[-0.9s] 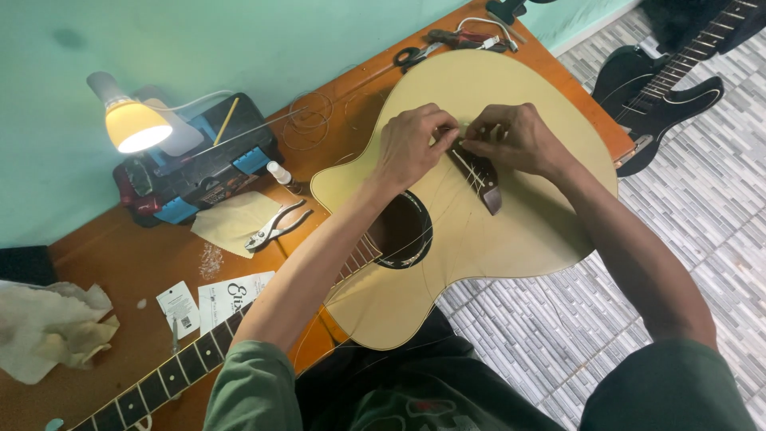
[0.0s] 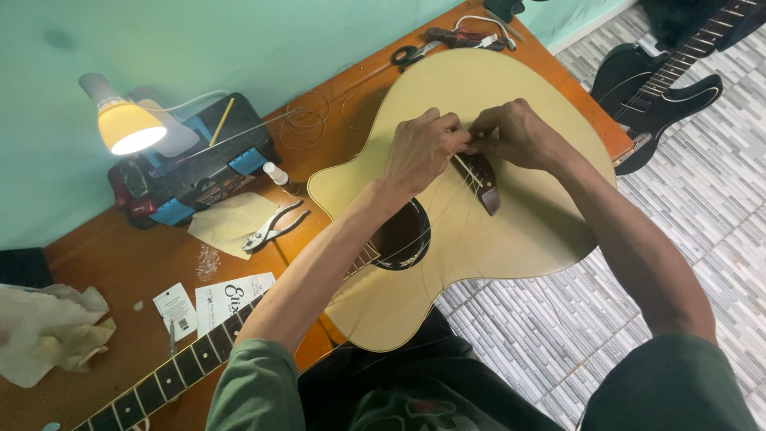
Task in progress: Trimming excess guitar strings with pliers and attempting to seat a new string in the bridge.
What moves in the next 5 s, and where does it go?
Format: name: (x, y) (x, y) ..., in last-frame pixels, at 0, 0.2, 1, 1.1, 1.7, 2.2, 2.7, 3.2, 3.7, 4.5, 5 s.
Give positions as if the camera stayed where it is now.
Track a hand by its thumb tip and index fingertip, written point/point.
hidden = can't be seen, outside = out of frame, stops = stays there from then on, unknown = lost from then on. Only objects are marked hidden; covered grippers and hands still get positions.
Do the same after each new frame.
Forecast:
small white bridge pin: hidden hidden (469, 127) (471, 123) (483, 120) (471, 143) (471, 141) (467, 142) (469, 138) (459, 145) (462, 140)
left hand: (469, 146)/(464, 144) (466, 146)/(461, 142) (449, 138)/(447, 151) (451, 135)/(443, 153) (453, 134)/(454, 148) (438, 146)/(442, 156) (443, 146)/(441, 155) (446, 147)/(441, 155) (458, 156)/(459, 156) (456, 151)/(453, 154) (456, 149)/(459, 149)
right hand: (475, 149)/(466, 136) (471, 147)/(463, 135) (473, 137)/(472, 130) (472, 133)/(472, 126) (482, 121)/(477, 115) (483, 142)/(478, 131) (473, 146)/(475, 122) (472, 149)/(469, 123) (474, 146)/(471, 124) (469, 149)/(466, 128) (464, 146)/(463, 130)

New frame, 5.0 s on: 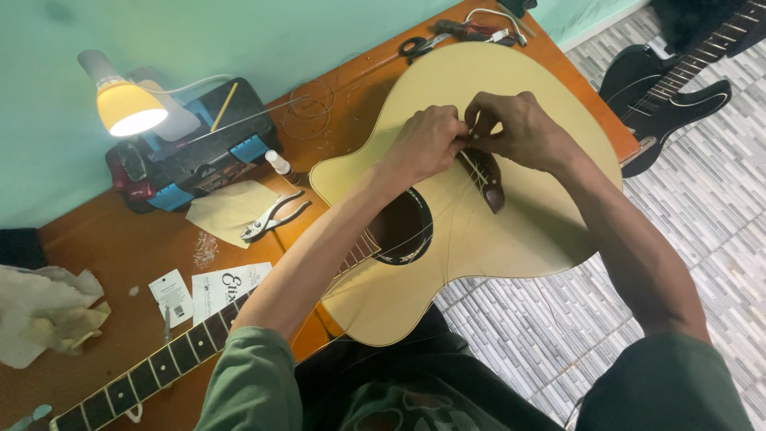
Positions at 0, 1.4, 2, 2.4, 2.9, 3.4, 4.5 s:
thin new guitar string: (461, 142) (443, 150) (460, 149) (458, 148) (448, 164) (400, 185) hidden
left hand: (463, 144)/(466, 143) (441, 149)/(441, 160) (454, 143)/(455, 153) (458, 143)/(453, 156) (436, 164)/(458, 171) (385, 175)/(405, 190) (141, 289)/(156, 285)
right hand: (473, 141)/(472, 125) (473, 144)/(474, 139) (473, 141)/(495, 140) (470, 144)/(481, 134) (475, 148)/(470, 132) (476, 134)/(463, 131) (424, 222)/(398, 191)

